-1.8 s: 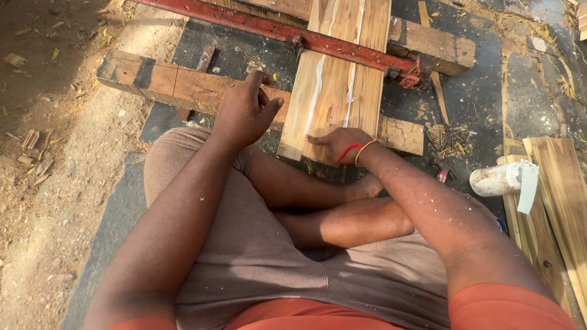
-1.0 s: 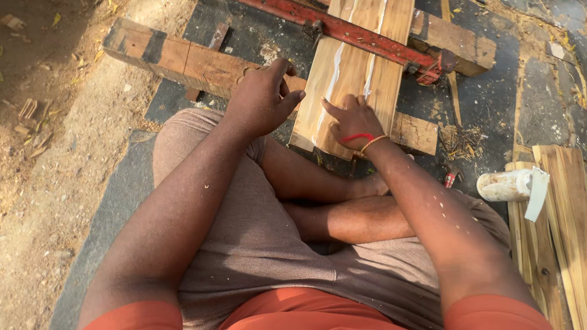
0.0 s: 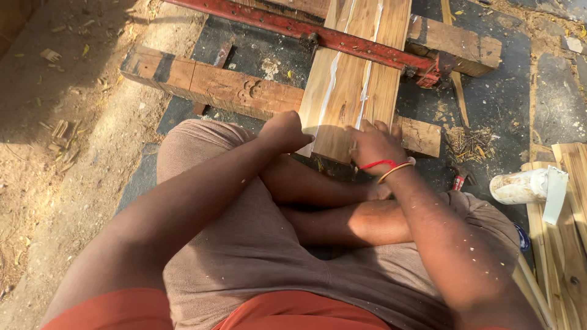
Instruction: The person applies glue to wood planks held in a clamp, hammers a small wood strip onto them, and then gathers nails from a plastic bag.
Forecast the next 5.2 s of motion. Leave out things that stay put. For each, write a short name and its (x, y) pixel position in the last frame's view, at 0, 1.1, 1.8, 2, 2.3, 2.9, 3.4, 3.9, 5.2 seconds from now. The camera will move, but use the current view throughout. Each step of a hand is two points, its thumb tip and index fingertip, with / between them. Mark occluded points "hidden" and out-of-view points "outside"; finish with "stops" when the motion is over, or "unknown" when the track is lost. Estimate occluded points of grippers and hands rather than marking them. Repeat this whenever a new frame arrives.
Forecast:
red-handled claw hammer: (458, 182) (458, 182) (478, 204) (499, 175) (441, 124) (340, 149) (346, 133) (337, 135) (403, 105)
left hand: (310, 139)/(292, 133) (415, 181)/(412, 197) (307, 164)/(277, 139) (308, 166)/(282, 139) (307, 163)/(277, 132) (306, 163)/(278, 132) (301, 160)/(278, 136) (306, 156)/(278, 128) (331, 79)/(334, 61)
right hand: (353, 154)/(347, 129) (532, 203)/(539, 195) (484, 226)/(498, 220) (506, 200)/(524, 191) (439, 149)/(448, 143) (356, 164)/(361, 156) (358, 151)/(365, 149) (351, 152)/(357, 146) (410, 123)/(419, 128)

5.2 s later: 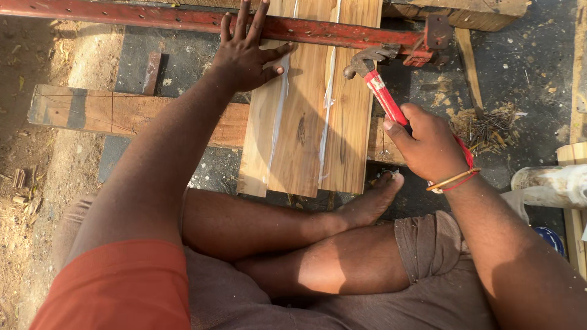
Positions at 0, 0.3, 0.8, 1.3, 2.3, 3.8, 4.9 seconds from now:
red-handled claw hammer: (382, 93) (384, 98) (395, 105) (392, 126) (378, 136) (443, 84) (429, 100)
left hand: (287, 71)/(289, 43) (283, 86)/(293, 59) (283, 142)/(296, 116) (277, 187)/(288, 166) (293, 211)/(277, 171) (343, 81)/(340, 49) (335, 133)/(342, 111)
right hand: (386, 125)/(401, 127) (387, 131)/(404, 135) (403, 143)/(413, 130) (403, 157)/(416, 136) (401, 162)/(420, 131) (448, 122)/(468, 93) (441, 136)/(477, 102)

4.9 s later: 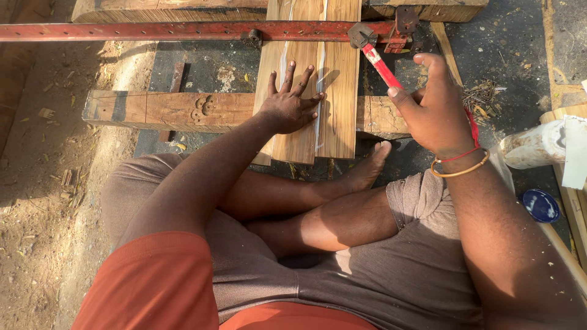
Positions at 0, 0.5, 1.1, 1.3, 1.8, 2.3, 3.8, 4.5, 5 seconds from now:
red-handled claw hammer: (379, 63) (368, 75) (365, 83) (362, 85) (362, 83) (372, 85) (301, 113) (516, 138) (486, 301)
left hand: (316, 115)/(322, 97) (312, 160)/(320, 143) (280, 174)/(278, 140) (274, 178)/(268, 145) (288, 176)/(275, 143) (293, 184)/(290, 148) (179, 173)/(161, 138) (168, 173)/(159, 160) (244, 163)/(240, 143)
right hand: (393, 92)/(418, 59) (386, 100)/(415, 64) (385, 105)/(417, 67) (384, 109)/(416, 66) (384, 108)/(416, 65) (392, 108)/(424, 69) (307, 140)/(315, 139) (484, 190)/(495, 182) (476, 322)/(488, 320)

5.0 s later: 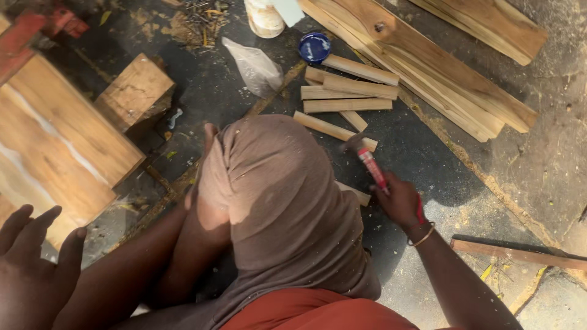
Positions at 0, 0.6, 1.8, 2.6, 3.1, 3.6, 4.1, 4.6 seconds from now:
small pale wood strip: (352, 193) hidden (130, 144) (132, 134) (131, 133) (130, 131) (129, 131) (101, 129)
left hand: (78, 235)/(53, 223) (108, 252)/(90, 226) (87, 189)/(64, 171) (94, 173)/(75, 161) (94, 170)/(77, 160) (93, 170)/(78, 162) (94, 172)/(65, 159) (97, 169)/(72, 148)
right hand: (372, 187)/(380, 178) (339, 212)/(342, 197) (148, 142)/(132, 125) (167, 116)/(155, 105) (167, 114)/(155, 102) (172, 113)/(157, 98) (184, 73)/(165, 50) (322, 11)/(318, 8)

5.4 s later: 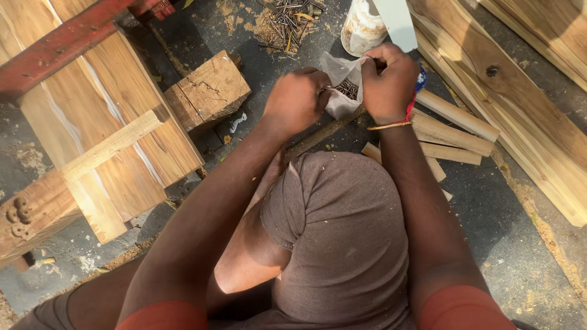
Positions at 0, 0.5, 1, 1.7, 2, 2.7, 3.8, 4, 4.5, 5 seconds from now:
small translucent plastic bag: (342, 84) (331, 89) (303, 88) (315, 93) (319, 93) (313, 74) (317, 37) (315, 51) (306, 39) (275, 10)
bunch of small dark nails: (347, 89) (323, 89) hidden hidden hidden (314, 79) (296, 71) stops
left hand: (329, 94)/(328, 88) (303, 120)/(305, 116) (301, 126)/(301, 105) (303, 122)/(293, 103) (304, 123)/(293, 103) (304, 79)/(292, 56) (305, 10)/outside (293, 13)/(295, 8) (276, 16)/(280, 1) (271, 46)/(239, 13)
right hand: (365, 58)/(366, 58) (367, 72)/(366, 67) (314, 93)/(316, 82) (324, 94)/(319, 87) (326, 94)/(323, 89) (312, 76)/(302, 60) (347, 78)/(339, 63) (325, 82)/(324, 51) (341, 82)/(340, 76) (336, 92)/(332, 90)

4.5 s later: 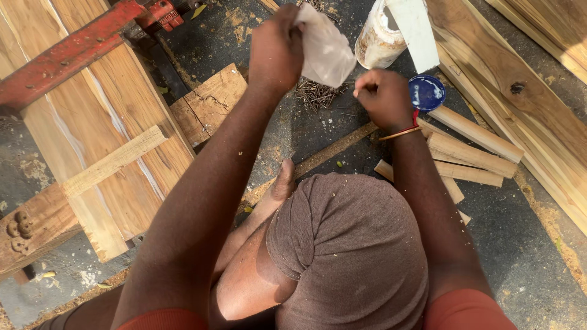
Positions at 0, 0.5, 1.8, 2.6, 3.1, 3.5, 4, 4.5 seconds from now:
small translucent plastic bag: (324, 48) (294, 18) (279, 18) stops
left hand: (294, 23)/(299, 8) (287, 56)/(256, 20) (132, 291)/(126, 270) (135, 289)/(130, 264) (135, 287)/(131, 265) (138, 288)/(132, 265) (139, 290)/(135, 268) (141, 286)/(137, 265)
right hand: (357, 93)/(356, 87) (351, 102)/(346, 100) (327, 79)/(324, 86) (322, 96)/(317, 99) (328, 98)/(327, 93) (312, 115)/(312, 112) (323, 73)/(317, 72) (326, 84)/(327, 82)

